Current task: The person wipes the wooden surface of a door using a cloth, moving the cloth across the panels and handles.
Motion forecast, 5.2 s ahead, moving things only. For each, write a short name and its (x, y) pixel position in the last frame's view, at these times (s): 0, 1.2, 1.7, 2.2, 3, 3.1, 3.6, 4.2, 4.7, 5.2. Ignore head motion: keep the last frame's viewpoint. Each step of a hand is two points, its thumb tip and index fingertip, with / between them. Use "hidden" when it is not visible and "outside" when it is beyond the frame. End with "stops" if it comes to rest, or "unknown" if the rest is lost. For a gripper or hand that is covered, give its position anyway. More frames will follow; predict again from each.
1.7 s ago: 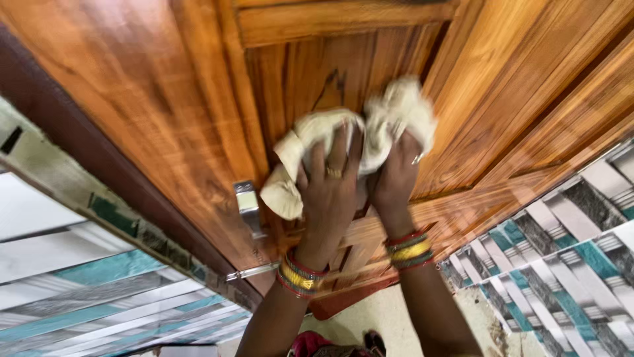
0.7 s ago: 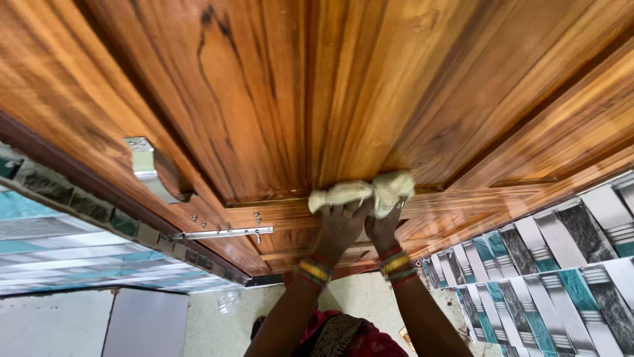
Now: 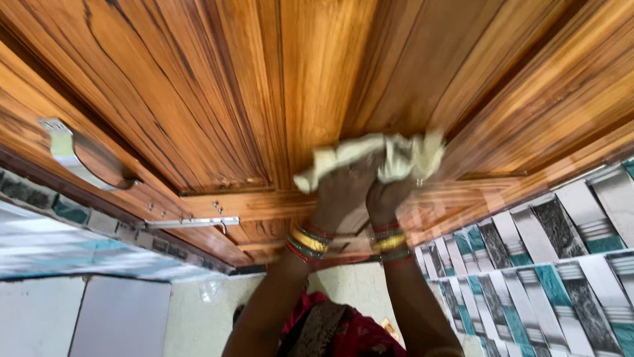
off-white cleaning cloth: (374, 155) (346, 213) (324, 206) (293, 228) (226, 232) (216, 237) (274, 232) (307, 228) (312, 238) (338, 239)
left hand: (370, 169)/(365, 152) (324, 231)/(332, 212) (301, 217)/(309, 200) (275, 232)/(276, 222) (207, 234)/(192, 230) (208, 243)/(197, 236) (262, 242)/(260, 235) (293, 236)/(293, 233) (314, 247)/(312, 245) (338, 250)/(338, 241)
right hand: (377, 170)/(391, 157) (358, 217)/(362, 210) (316, 200)/(320, 188) (314, 231)/(320, 229) (250, 232)/(254, 226) (228, 240)/(230, 231) (305, 235)/(305, 232) (341, 232)/(341, 229) (316, 242)/(318, 237) (351, 238)/(353, 234)

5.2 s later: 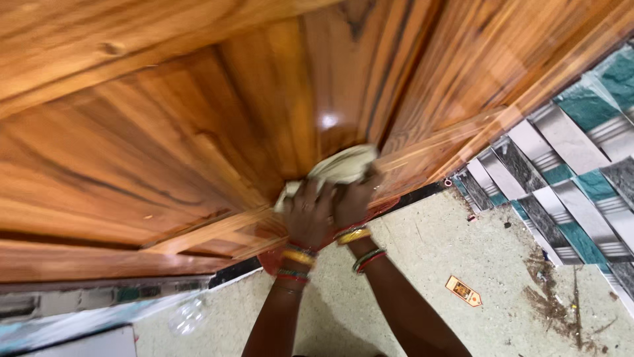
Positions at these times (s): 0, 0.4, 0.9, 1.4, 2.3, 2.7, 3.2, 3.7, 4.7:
off-white cleaning cloth: (332, 171) (415, 65) (450, 44) (455, 104) (486, 26) (445, 140) (419, 161) (371, 188) (327, 213)
left hand: (338, 193)/(332, 173) (397, 112)/(411, 97) (431, 92)/(437, 72) (436, 134)/(452, 112) (554, 40)/(568, 18) (451, 168)/(461, 149) (414, 182)/(417, 168) (364, 201)/(361, 199) (303, 225)/(296, 219)
right hand: (357, 160)/(360, 153) (427, 95)/(462, 87) (452, 76)/(476, 57) (459, 106)/(480, 91) (555, 41)/(597, 25) (433, 147)/(453, 142) (431, 172)/(440, 160) (391, 191)/(399, 179) (313, 223)/(314, 215)

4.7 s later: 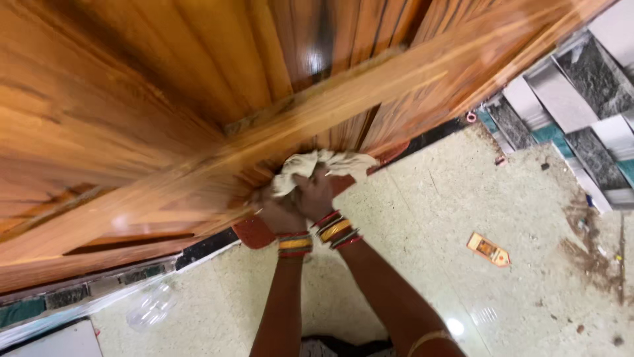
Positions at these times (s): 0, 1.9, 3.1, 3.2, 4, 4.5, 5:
off-white cleaning cloth: (315, 166) (107, 242) hidden hidden hidden hidden hidden
left hand: (281, 185)/(271, 176) (71, 271)/(18, 285) unknown
right hand: (295, 181)/(296, 169) (113, 279)/(89, 271) unknown

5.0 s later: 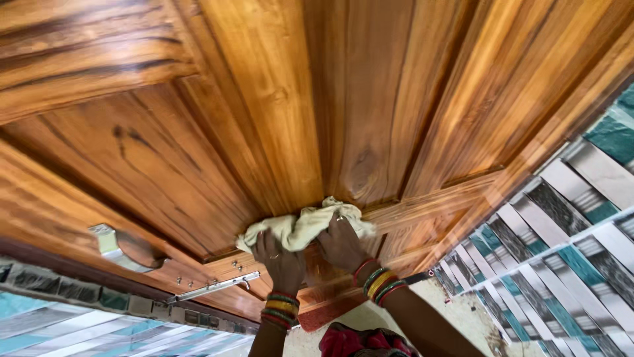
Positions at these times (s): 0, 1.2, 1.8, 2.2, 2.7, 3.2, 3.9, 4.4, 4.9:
off-white cleaning cloth: (305, 225) (230, 221) (360, 98) (354, 140) (402, 197) (473, 91) (519, 78) (490, 133) (527, 110)
left hand: (298, 243)/(282, 233) (232, 226)/(203, 215) (318, 159)/(316, 158) (350, 166)/(331, 153) (395, 218)/(393, 206) (474, 139)/(476, 127) (511, 121)/(518, 104) (473, 177)/(480, 154) (518, 143)/(528, 125)
right hand: (316, 237)/(312, 226) (224, 245)/(210, 232) (370, 135)/(376, 111) (361, 155)/(355, 128) (404, 203)/(409, 183) (483, 120)/(495, 94) (519, 107)/(529, 79) (506, 148)/(510, 125) (528, 131)/(547, 110)

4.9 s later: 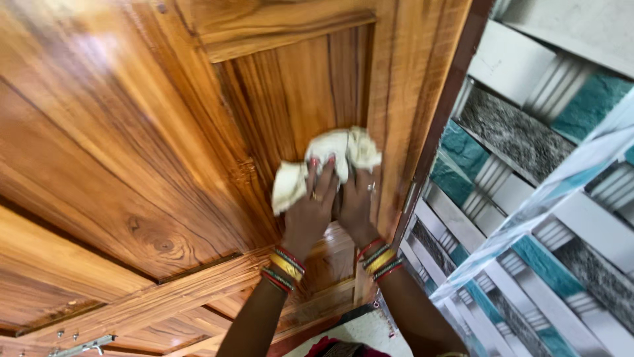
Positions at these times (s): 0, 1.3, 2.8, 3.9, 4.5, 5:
off-white cleaning cloth: (329, 159) (377, 27) (354, 237) (211, 265) (150, 269) (106, 310)
panelled wooden door: (178, 193) (178, 193) (178, 193) (178, 193) (158, 238) (145, 255)
left hand: (326, 192)/(333, 173) (377, 76)/(389, 51) (354, 264)/(358, 251) (158, 321)/(150, 294) outside outside
right hand: (336, 179)/(344, 158) (390, 73)/(405, 38) (359, 236)/(375, 232) (189, 283)/(193, 269) (136, 292)/(143, 278) (105, 310)/(107, 289)

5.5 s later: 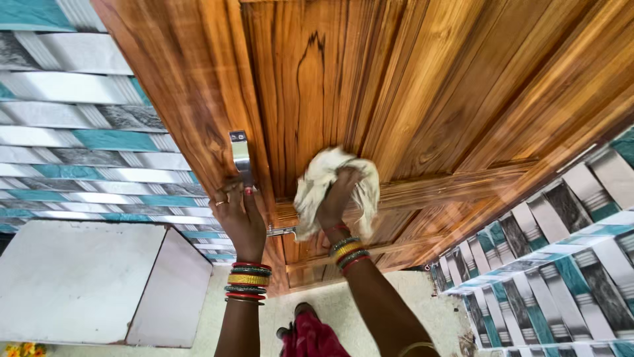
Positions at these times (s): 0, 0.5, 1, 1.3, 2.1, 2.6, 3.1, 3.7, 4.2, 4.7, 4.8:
off-white cleaning cloth: (335, 178) (295, 278) outside outside outside outside outside outside outside outside outside
panelled wooden door: (391, 144) (384, 188) (407, 229) (459, 269) outside outside outside outside outside outside outside
left hand: (247, 188)/(244, 181) (261, 301)/(253, 283) outside outside outside outside outside outside outside outside outside
right hand: (326, 173)/(332, 161) (267, 286)/(303, 259) outside outside unknown

